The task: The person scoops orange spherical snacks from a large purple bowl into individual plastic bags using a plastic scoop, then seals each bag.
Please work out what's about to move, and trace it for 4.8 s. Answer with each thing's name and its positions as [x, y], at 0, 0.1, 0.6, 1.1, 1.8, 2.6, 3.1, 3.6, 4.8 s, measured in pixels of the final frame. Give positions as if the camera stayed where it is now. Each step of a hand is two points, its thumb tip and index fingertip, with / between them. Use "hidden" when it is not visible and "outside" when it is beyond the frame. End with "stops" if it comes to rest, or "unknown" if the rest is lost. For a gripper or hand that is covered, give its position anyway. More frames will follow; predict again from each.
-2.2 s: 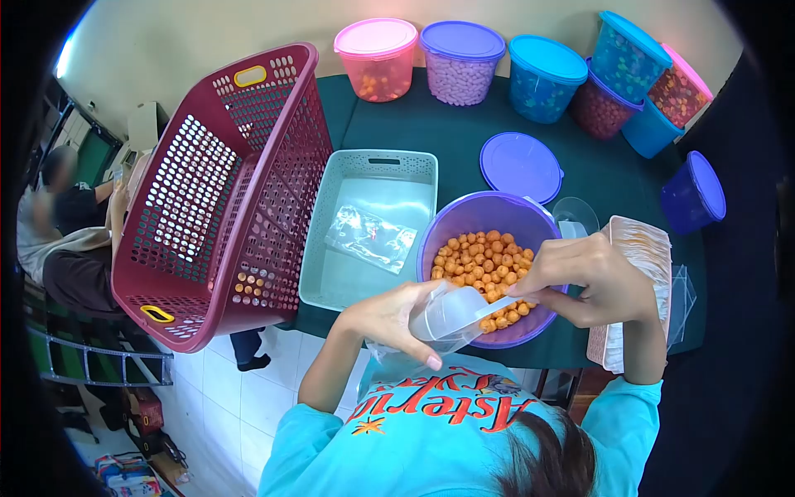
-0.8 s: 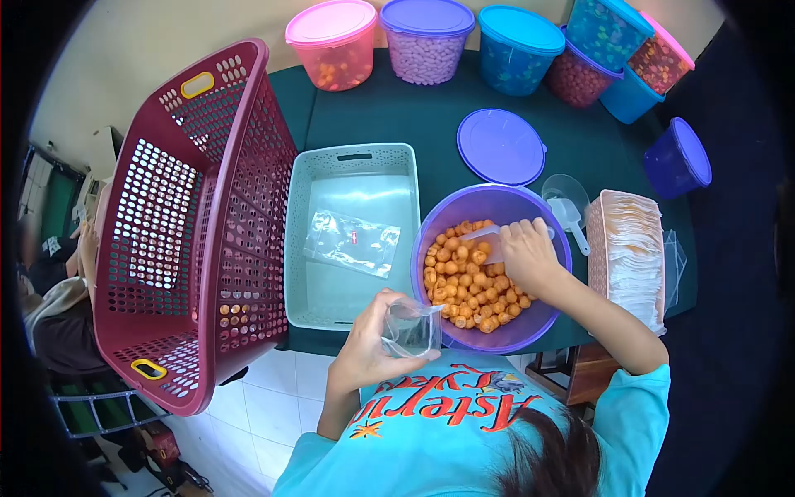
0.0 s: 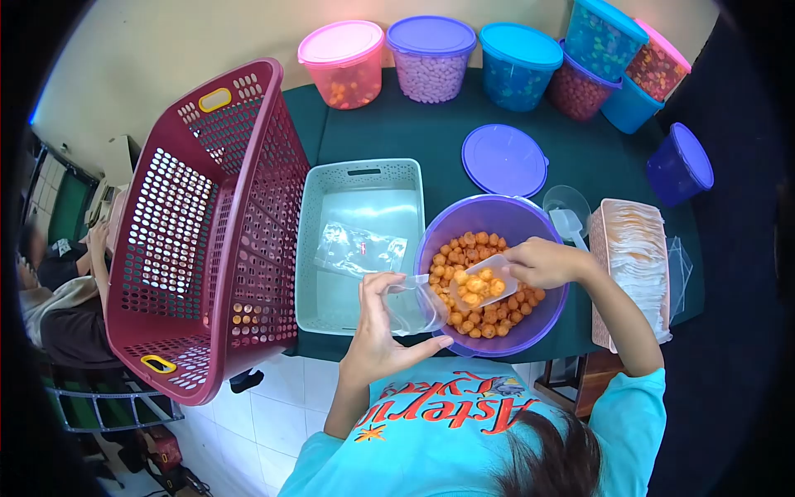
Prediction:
translucent plastic scoop: [488, 280] [502, 269] [516, 271] [498, 275] [554, 218] [624, 177] [472, 234] [462, 277] [529, 264]
clear zip plastic bag: [411, 307] [417, 299] [443, 290] [447, 286] [515, 248] [444, 249] [401, 354] [390, 341] [467, 327]
left hand: [447, 342]/[401, 275] [453, 336]/[405, 267] [479, 314]/[454, 261] [468, 318]/[458, 246] [537, 280]/[499, 196] [472, 289]/[399, 193] [387, 382]/[401, 297] [369, 327]/[417, 284] [504, 340]/[453, 284]
right hand: [510, 270]/[516, 274] [523, 260]/[532, 266] [538, 255]/[554, 268] [520, 256]/[533, 271] [594, 178]/[602, 182] [646, 196]/[648, 184] [491, 240]/[492, 230] [487, 275]/[484, 267] [561, 236]/[567, 229]

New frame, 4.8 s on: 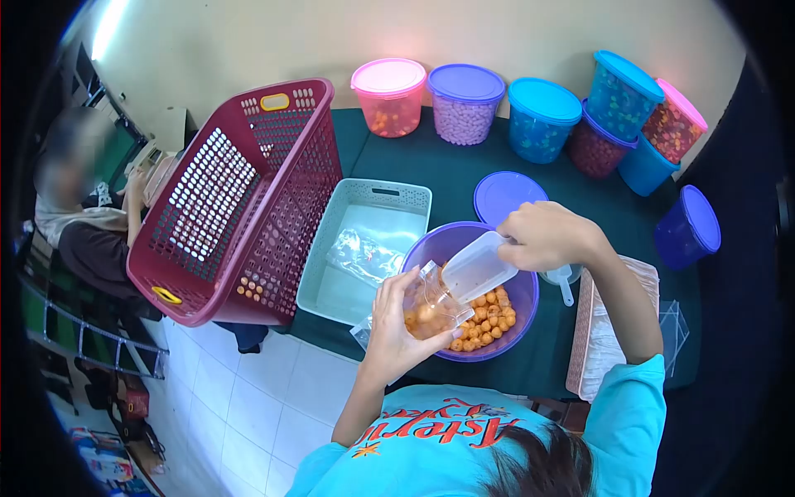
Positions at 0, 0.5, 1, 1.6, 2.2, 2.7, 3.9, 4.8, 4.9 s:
translucent plastic scoop: [479, 266] [469, 293] stops
clear zip plastic bag: [422, 311] [412, 298] [447, 306] [437, 303] [442, 300] [444, 304] [436, 337] [415, 401] [408, 402]
left hand: [454, 333]/[417, 271] [449, 316]/[379, 257] [451, 331]/[449, 284] [429, 316]/[435, 279] [433, 321]/[442, 294] [432, 314]/[436, 281] [419, 314]/[422, 306] [376, 413]/[366, 412] [361, 416]/[350, 417]
right hand: [512, 248]/[524, 248] [480, 300]/[476, 281] [483, 281]/[473, 272] [460, 274]/[444, 257] [464, 286]/[461, 268] [464, 282]/[459, 269] [433, 317]/[435, 302] [420, 398]/[427, 393] [410, 399]/[414, 395]

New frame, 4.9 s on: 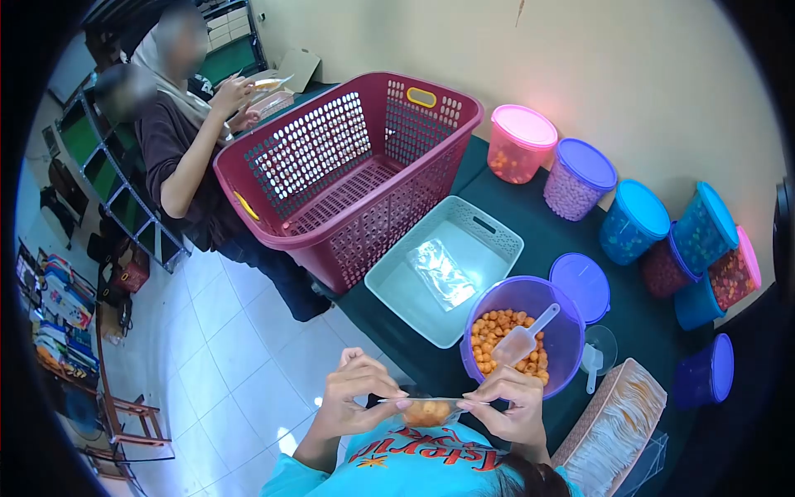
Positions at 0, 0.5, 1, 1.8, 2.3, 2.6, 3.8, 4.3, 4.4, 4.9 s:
clear zip plastic bag: [429, 411] [399, 337] [328, 248] [354, 262] stops
clear zip plastic bag: hidden hidden hidden hidden hidden hidden [514, 365] [440, 316] [434, 305] [440, 283]
left hand: [408, 402]/[400, 397] [293, 327]/[283, 309] [308, 315]/[311, 309] [484, 391]/[480, 383] [527, 365]/[517, 379] [541, 375]/[530, 386] [446, 349]/[547, 327] [410, 287]/[485, 301] [403, 276]/[486, 297] [391, 316]/[476, 265]
right hand: [462, 403]/[469, 400] [423, 303]/[417, 310] [310, 221]/[312, 199] [569, 471]/[574, 468] [624, 430]/[628, 421] [628, 426]/[631, 423] [554, 362]/[575, 338] [463, 306]/[464, 285] [456, 300]/[457, 282] [449, 307]/[451, 301]

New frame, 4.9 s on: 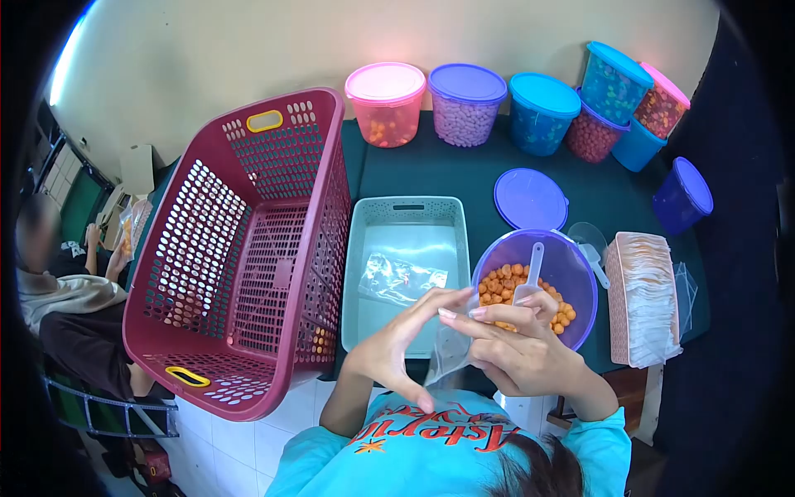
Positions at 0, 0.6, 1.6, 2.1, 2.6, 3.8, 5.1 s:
translucent plastic scoop: [529, 286] [529, 286] [529, 286] [529, 286] [529, 286] [529, 286] [527, 302]
clear zip plastic bag: [451, 344] [468, 317] [452, 353] [464, 345] [452, 321] [455, 322] [466, 371]
left hand: [434, 413]/[468, 293] [438, 338]/[436, 326] [438, 391]/[483, 311] [477, 372]/[466, 285] [412, 343]/[413, 330] [386, 333]/[384, 334] [475, 409]/[475, 342]
right hand: [478, 358]/[481, 358] [508, 309]/[515, 313] [473, 366]/[477, 365] [488, 341]/[487, 333] [518, 316]/[517, 309] [526, 335]/[526, 334] [533, 283]/[521, 270]

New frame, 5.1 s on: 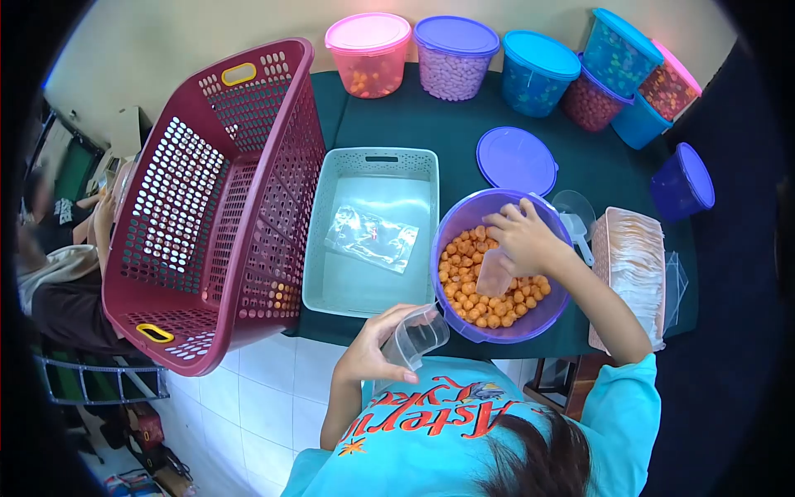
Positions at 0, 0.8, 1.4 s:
translucent plastic scoop: [497, 270] [488, 245] [500, 279]
clear zip plastic bag: [414, 340] [445, 354] [422, 337]
left hand: [418, 384]/[428, 309] [447, 403]/[452, 315] [433, 389]/[427, 297]
right hand: [504, 250]/[492, 234] [507, 238]/[497, 229] [515, 272]/[514, 272]

